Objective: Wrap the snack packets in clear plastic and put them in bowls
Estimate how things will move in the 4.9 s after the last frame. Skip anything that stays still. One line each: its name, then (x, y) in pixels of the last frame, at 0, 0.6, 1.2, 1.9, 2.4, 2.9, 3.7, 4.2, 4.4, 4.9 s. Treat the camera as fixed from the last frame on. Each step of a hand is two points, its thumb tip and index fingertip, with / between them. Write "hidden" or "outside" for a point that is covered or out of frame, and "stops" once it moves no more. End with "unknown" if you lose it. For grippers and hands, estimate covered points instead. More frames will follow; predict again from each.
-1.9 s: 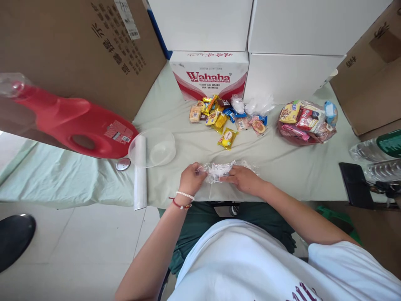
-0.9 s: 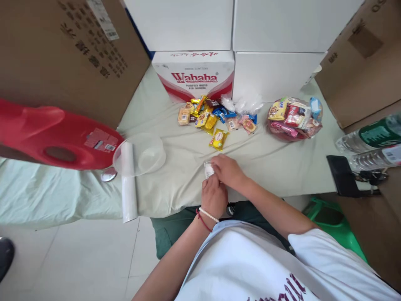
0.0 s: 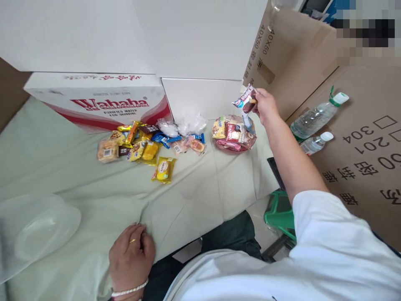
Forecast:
white and brown snack packet in clear wrap: (246, 100) (237, 116) (244, 85) (244, 85) (244, 85) (244, 85) hidden hidden hidden hidden
bowl filled with red and yellow snacks: (233, 135) (233, 135) (237, 133) (251, 108) (246, 97) (245, 100) stops
clear plastic wrap sheet: (167, 127) (167, 127) (167, 127) (167, 127) (167, 127) (167, 127) (169, 155) (183, 206) (189, 218) (177, 220)
left hand: (146, 233)/(149, 225) (144, 234)/(146, 227) (144, 235)/(146, 228) (145, 234)/(147, 227) (147, 236)/(148, 229) (135, 243)/(137, 235) (118, 274)/(128, 259) (157, 224)/(157, 222) (139, 229)/(158, 220) (176, 230)/(175, 212)
right hand: (251, 89)/(246, 93) (239, 104)/(238, 104) (235, 152)/(236, 151) (255, 124)/(254, 122) (249, 111)/(248, 106) unknown

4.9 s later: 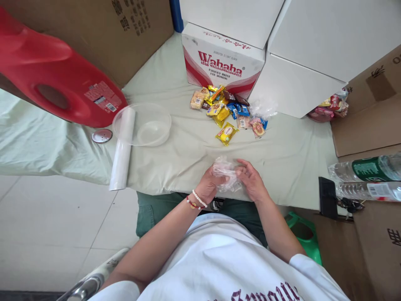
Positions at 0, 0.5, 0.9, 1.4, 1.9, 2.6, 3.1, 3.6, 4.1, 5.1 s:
clear plastic wrap sheet: (227, 173) (237, 177) (227, 172) (247, 155) (239, 171) (236, 167) (240, 169) (234, 168) stops
yellow cake packet: (226, 133) (226, 133) (226, 133) (226, 133) (226, 133) (226, 133) (226, 133) (226, 133) (227, 132) (231, 158)
left hand: (231, 178)/(230, 166) (225, 171)/(229, 175) (219, 169)/(220, 161) (203, 150)/(193, 150) (214, 155)/(215, 157) (211, 155)/(210, 153) (225, 166)/(226, 157) (214, 171)/(213, 155) (212, 171)/(212, 157) (218, 176)/(213, 157)
right hand: (241, 168)/(239, 162) (246, 163)/(243, 166) (248, 165)/(245, 167) (260, 168)/(254, 166) (218, 189)/(214, 175) (221, 186)/(215, 176) (221, 188)/(216, 181) (263, 163)/(259, 156) (237, 133)/(227, 126) (235, 160)/(236, 149)

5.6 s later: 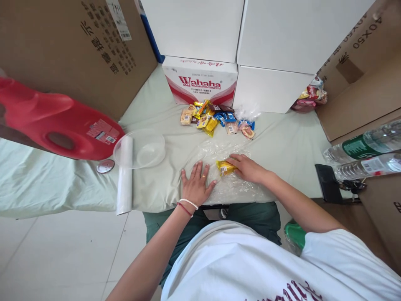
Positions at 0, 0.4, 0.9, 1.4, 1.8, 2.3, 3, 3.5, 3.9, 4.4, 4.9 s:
clear plastic wrap sheet: (229, 173) (227, 172) (228, 160) (229, 161) (229, 163) (238, 162) (224, 164) (220, 164) (241, 148) (225, 171) (238, 142)
yellow cake packet: (226, 167) (231, 167) (231, 167) (231, 166) (228, 164) (233, 161) (223, 165) (219, 166) (240, 149) (225, 172) (237, 143)
clear plastic bowl: (140, 150) (140, 150) (140, 150) (140, 150) (140, 150) (140, 150) (140, 150) (141, 153) (216, 166) (227, 171) (244, 137)
left hand: (214, 180)/(208, 164) (209, 204)/(214, 186) (196, 152)/(192, 147) (229, 181)/(237, 170) (212, 173)/(218, 170) (229, 164)/(228, 165) (233, 183)/(236, 173) (162, 167)/(160, 161) (206, 187)/(213, 186) (218, 193)/(226, 185) (209, 183)/(213, 178)
right hand: (236, 169)/(226, 160) (250, 200)/(244, 190) (252, 152)/(249, 150) (230, 149)/(228, 146) (235, 175)/(222, 171) (232, 178)/(225, 175) (232, 161)/(230, 163) (218, 171)/(216, 161) (247, 147)/(242, 139) (229, 162)/(226, 161) (244, 155)/(238, 156)

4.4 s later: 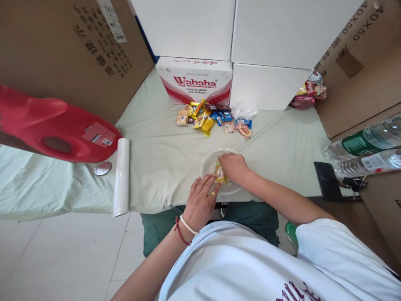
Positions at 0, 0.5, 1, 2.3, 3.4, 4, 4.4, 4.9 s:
clear plastic wrap sheet: (221, 171) (234, 141) (234, 147) (225, 164) (251, 149) (259, 129) (265, 116) (265, 116)
yellow cake packet: (221, 172) (233, 142) (235, 149) (225, 165) (251, 149) (259, 129) (265, 116) (265, 116)
clear plastic bowl: (222, 171) (239, 136) (242, 140) (230, 160) (258, 150) (268, 117) stops
clear plastic wrap sheet: (241, 111) (241, 111) (241, 111) (241, 111) (241, 111) (241, 111) (237, 108) (221, 173)
left hand: (212, 194)/(221, 185) (204, 184)/(207, 179) (229, 138)/(228, 143) (218, 164)/(221, 154) (203, 169)/(201, 163) (184, 185)/(181, 177) (183, 185)/(181, 179) (216, 173)/(222, 170)
right hand: (225, 162)/(221, 161) (239, 154)/(234, 156) (235, 159)/(233, 144) (228, 166)/(226, 163) (268, 169)/(261, 166) (255, 105)/(254, 103) (238, 105)/(238, 107) (229, 167)/(233, 170)

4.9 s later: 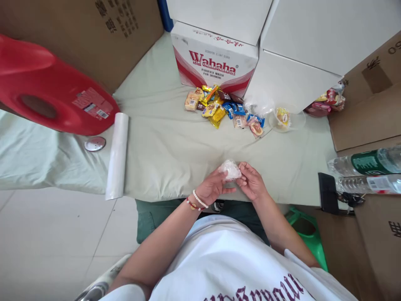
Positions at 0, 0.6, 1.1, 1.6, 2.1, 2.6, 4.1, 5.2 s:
clear plastic wrap sheet: (230, 171) (226, 174) (225, 169) (224, 172) (219, 166) (221, 161) (218, 170) (224, 164)
left hand: (227, 171)/(231, 167) (228, 185)/(220, 176) (213, 172)/(208, 176) (208, 170)/(202, 175) (194, 163)/(187, 168) (200, 161)/(199, 168) (196, 153)/(197, 159) (208, 163)/(206, 148)
right hand: (241, 166)/(243, 169) (233, 174)/(234, 173) (239, 178)/(239, 169) (244, 174)/(239, 171) (250, 180)/(246, 176) (229, 169)/(227, 169) (244, 170)/(243, 167) (250, 144)/(248, 143)

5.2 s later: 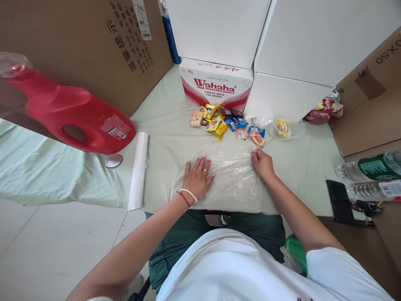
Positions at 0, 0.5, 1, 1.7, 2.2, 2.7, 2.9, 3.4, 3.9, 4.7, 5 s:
yellow and white biscuit packets: (214, 125) (212, 127) (219, 143) (222, 106) (212, 101) (206, 109) (204, 112) (222, 170) (222, 172) (225, 171) (228, 170)
left hand: (213, 174)/(212, 161) (210, 175)/(207, 160) (210, 177)/(205, 164) (210, 178)/(205, 164) (209, 178)/(205, 164) (209, 178)/(205, 164) (209, 178)/(205, 164) (210, 177)/(202, 163) (210, 176)/(202, 163) (208, 176)/(202, 162) (210, 203)/(215, 182)
right hand: (253, 154)/(251, 154) (215, 128)/(208, 126) (225, 149)/(219, 141) (225, 111)/(226, 103) (213, 107)/(212, 96) unknown

